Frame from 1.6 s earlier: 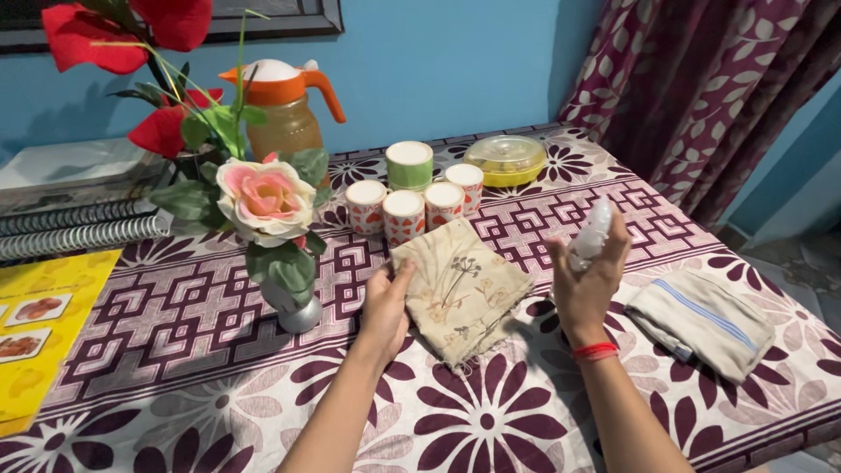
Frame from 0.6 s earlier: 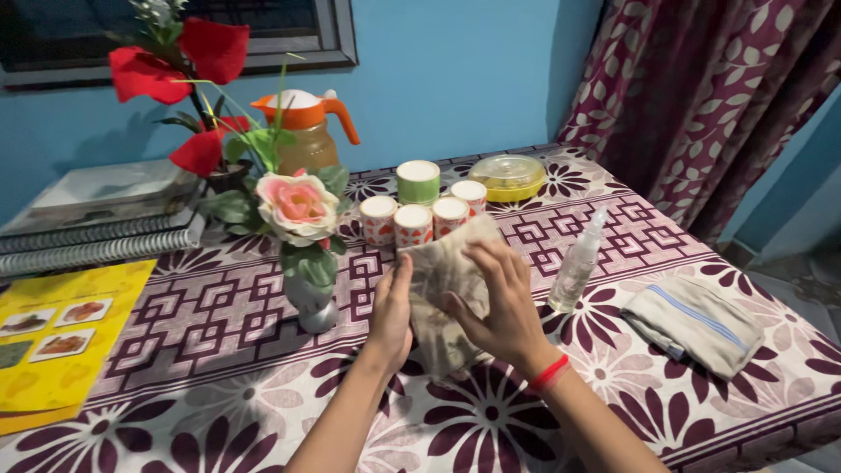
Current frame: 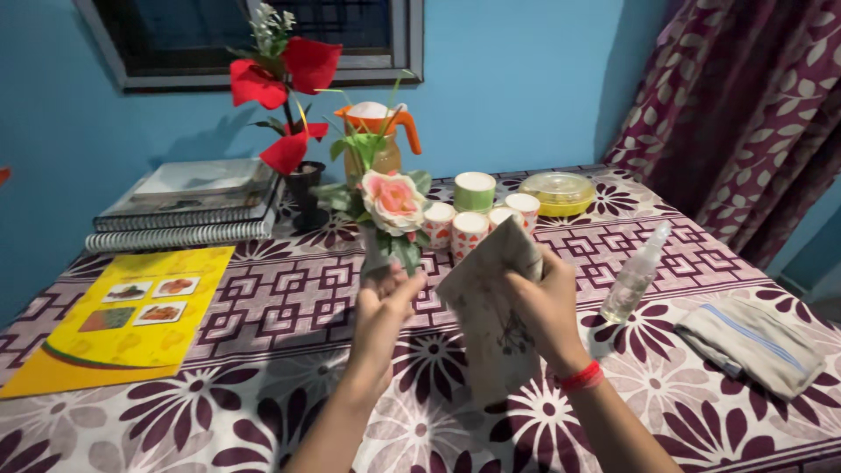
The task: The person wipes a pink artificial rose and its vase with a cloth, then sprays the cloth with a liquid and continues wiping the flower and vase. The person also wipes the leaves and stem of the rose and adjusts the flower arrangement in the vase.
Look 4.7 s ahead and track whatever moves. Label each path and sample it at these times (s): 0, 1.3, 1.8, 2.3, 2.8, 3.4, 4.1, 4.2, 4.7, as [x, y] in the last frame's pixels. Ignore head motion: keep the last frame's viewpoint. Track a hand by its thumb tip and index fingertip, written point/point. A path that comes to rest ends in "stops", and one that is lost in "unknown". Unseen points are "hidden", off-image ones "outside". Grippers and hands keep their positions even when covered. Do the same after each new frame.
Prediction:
beige floral-print cloth: [491, 309] [475, 287] [467, 292] [405, 265] [427, 267] [405, 266] [437, 272] [410, 262] [408, 269]
pink artificial rose with leaves: [392, 204] [387, 203] [375, 205] [385, 208] [378, 211] [381, 212] stops
left hand: [416, 277]/[402, 269] [383, 255]/[398, 249] [374, 255]/[390, 252] [376, 247]/[389, 241] [371, 252]/[384, 248] [383, 251]/[399, 244] [393, 267]/[404, 242] [384, 259]/[404, 239] [371, 250]/[394, 243]
right hand: [506, 272]/[505, 252] [422, 286]/[403, 244] [408, 296]/[387, 248] [405, 300]/[382, 254] [433, 284]/[426, 240] [403, 302]/[391, 254] [413, 288]/[409, 244] [409, 294]/[400, 250] [415, 303]/[396, 253]

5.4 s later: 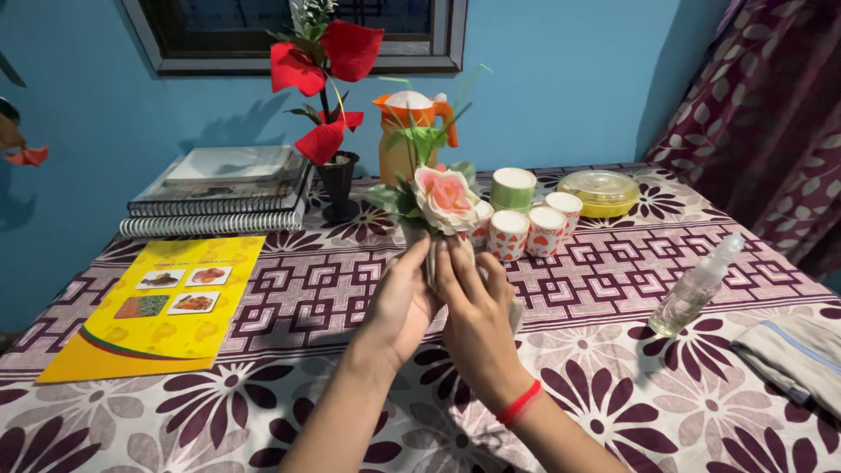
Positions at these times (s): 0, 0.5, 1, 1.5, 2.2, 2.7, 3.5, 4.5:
beige floral-print cloth: [460, 269] [459, 281] [503, 294] [466, 270] [453, 269] [539, 333] [572, 362] [549, 311]
clear spray bottle: [694, 289] [694, 289] [694, 289] [694, 289] [694, 289] [694, 289] [743, 275] [639, 309]
left hand: [422, 242]/[447, 235] [413, 246]/[436, 249] [424, 254]/[438, 247] [428, 252]/[440, 244] [423, 253]/[431, 243] [487, 284]/[477, 286] [549, 309]/[557, 304] [540, 256]/[551, 235]
right hand: [461, 303]/[445, 250] [448, 316]/[424, 266] [480, 326]/[451, 284] [461, 300]/[445, 254] [446, 295]/[462, 236] [551, 293]/[538, 274] [697, 279]/[745, 265] [609, 305]/[600, 284]

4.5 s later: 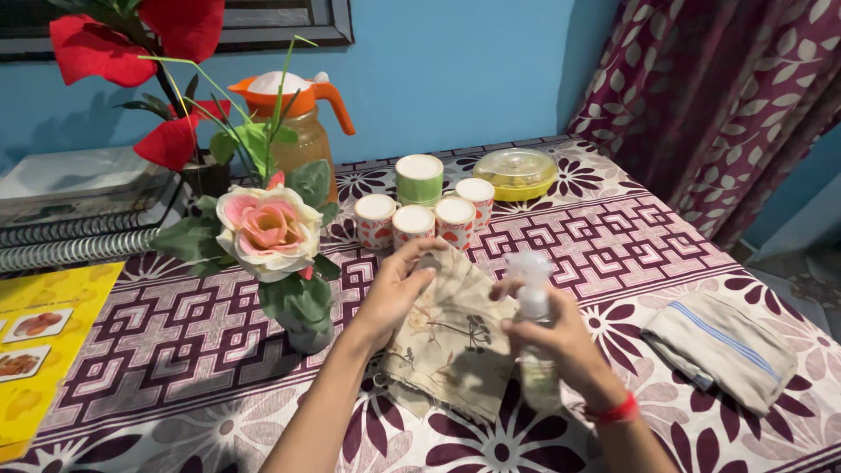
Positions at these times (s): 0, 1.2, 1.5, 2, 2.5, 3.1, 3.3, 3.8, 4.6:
beige floral-print cloth: [449, 335] [449, 338] [454, 337] [463, 341] [465, 339] [445, 396] [417, 419] [404, 387] [407, 363]
clear spray bottle: [536, 335] [523, 346] [532, 344] [602, 271] [597, 266] [586, 287] stops
left hand: [435, 272]/[448, 245] [445, 302]/[451, 245] [444, 303]/[450, 245] [460, 295]/[453, 246] [462, 283]/[467, 278] [453, 340]/[460, 318] [393, 374]/[396, 333] [300, 307]/[309, 308] [278, 312]/[283, 280]
right hand: [508, 327]/[500, 301] [492, 339]/[491, 324] [500, 327]/[500, 315] [567, 256]/[600, 234] [551, 264]/[620, 234] [456, 372]/[459, 295] [417, 383]/[408, 342] [421, 327]/[426, 294] [325, 366]/[272, 312]

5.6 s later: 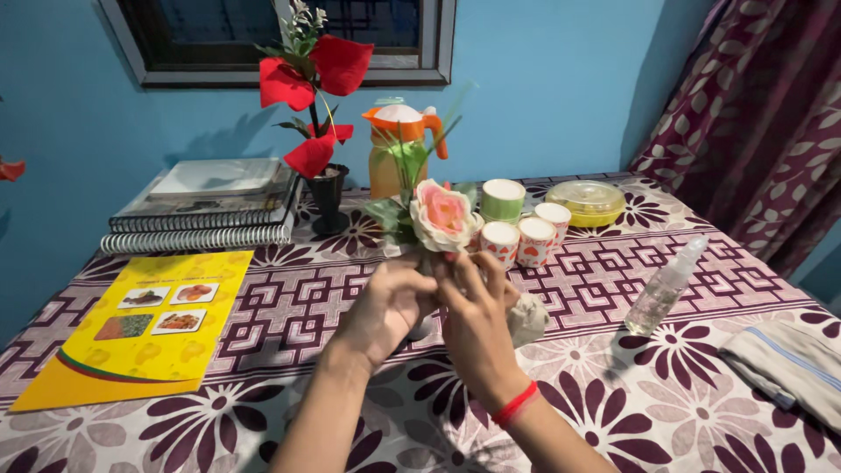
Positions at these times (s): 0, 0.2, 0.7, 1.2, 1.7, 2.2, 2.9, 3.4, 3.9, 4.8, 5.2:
beige floral-print cloth: [523, 317] [531, 316] [537, 326] [513, 329] [517, 335] [508, 334] [545, 326] [507, 288] [496, 291] [499, 298] [494, 278]
pink artificial rose with leaves: [443, 217] [450, 223] [442, 219] [446, 217] [437, 219] [443, 219] [434, 219] [441, 221] [409, 222] [390, 215] [403, 220]
small silver vase: [419, 326] [419, 326] [419, 326] [419, 326] [419, 326] [419, 326] [419, 326] [417, 292] [415, 303] [414, 319] [414, 319]
left hand: [422, 282]/[444, 261] [411, 256]/[436, 256] [415, 257]/[431, 253] [415, 249]/[441, 252] [395, 245]/[429, 249] [382, 230]/[449, 257] [420, 265]/[430, 264] [445, 300]/[398, 245] [429, 284]/[407, 252] [450, 241]/[447, 240] [449, 272]/[436, 250]
right hand: [452, 306]/[438, 262] [462, 321]/[436, 270] [469, 321]/[447, 273] [458, 327]/[438, 270] [455, 337]/[433, 290] [449, 326]/[429, 269] [498, 325]/[478, 273] [529, 301]/[518, 248] [513, 302]/[505, 259] [514, 305]/[517, 269] [503, 287]/[503, 255]

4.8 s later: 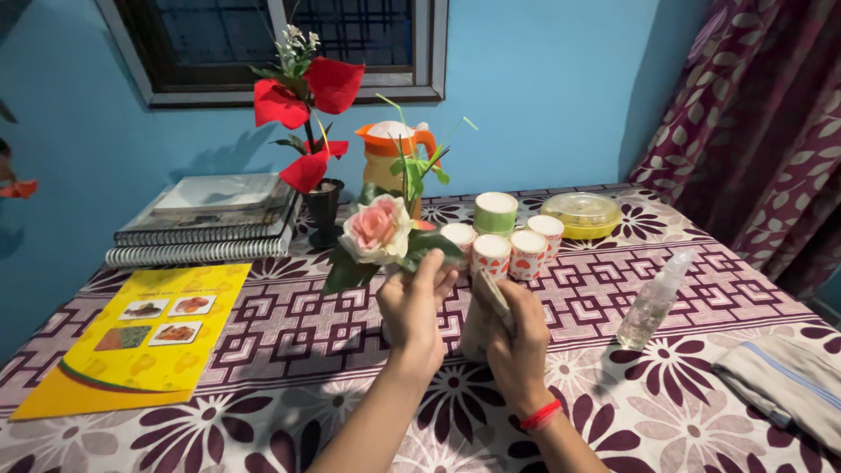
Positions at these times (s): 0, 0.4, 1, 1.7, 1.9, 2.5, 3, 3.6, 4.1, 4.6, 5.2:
beige floral-print cloth: [484, 313] [476, 293] [491, 336] [421, 289] [424, 289] [442, 287] [460, 296] [466, 304] [459, 292] [449, 293] [445, 301]
pink artificial rose with leaves: [377, 231] [391, 236] [402, 233] stops
left hand: [435, 256]/[433, 255] [435, 287]/[423, 265] [410, 259]/[422, 254] [400, 270]/[419, 258] [407, 267]/[420, 256] [398, 264]/[422, 251] [372, 253]/[416, 246] [350, 245]/[412, 245] [352, 245]/[424, 247] [345, 244]/[423, 246] [359, 256]/[416, 255]
right hand: [499, 320]/[500, 284] [485, 302]/[483, 271] [430, 341]/[406, 313] [432, 333]/[408, 277] [438, 317]/[417, 272] [441, 327]/[419, 268] [447, 326]/[426, 268] [454, 335]/[424, 280] [457, 330]/[431, 266] [442, 332]/[409, 278] [447, 342]/[425, 281]

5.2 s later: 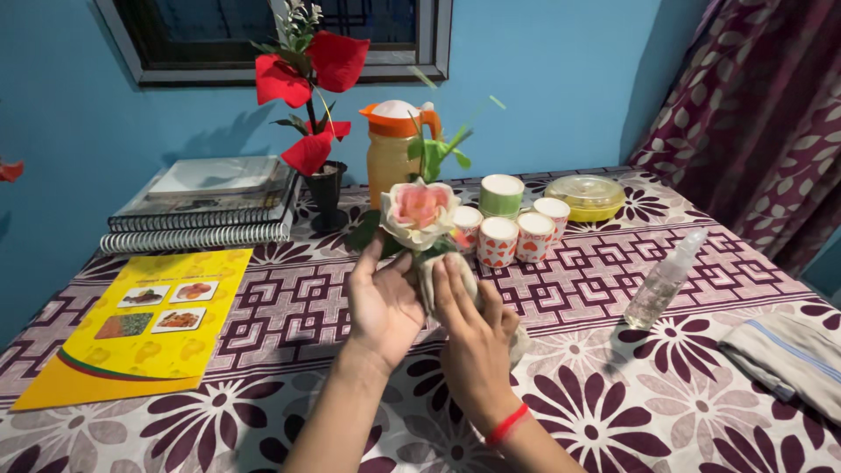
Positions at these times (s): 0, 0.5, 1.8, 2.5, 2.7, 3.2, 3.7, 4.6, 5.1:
beige floral-print cloth: [460, 282] [470, 279] [483, 266] [474, 288] [470, 267] [484, 294] [486, 274] [489, 284] [488, 286]
pink artificial rose with leaves: [419, 214] [427, 213] [414, 212] [412, 207] [415, 207] [408, 208] [395, 214] [393, 208] [391, 204]
left hand: [371, 237]/[429, 236] [379, 236]/[428, 241] [427, 258]/[429, 248] [410, 246]/[425, 239] [414, 247]/[431, 241] [400, 245]/[419, 239] [400, 285]/[373, 255] [388, 234]/[358, 176] [415, 252]/[382, 251]
right hand: [462, 324]/[440, 263] [462, 329]/[458, 253] [491, 307]/[474, 253] [474, 320]/[479, 264] [479, 307]/[476, 245] [478, 325]/[463, 269] [489, 304]/[493, 260] [489, 313]/[493, 273] [495, 312]/[494, 278]

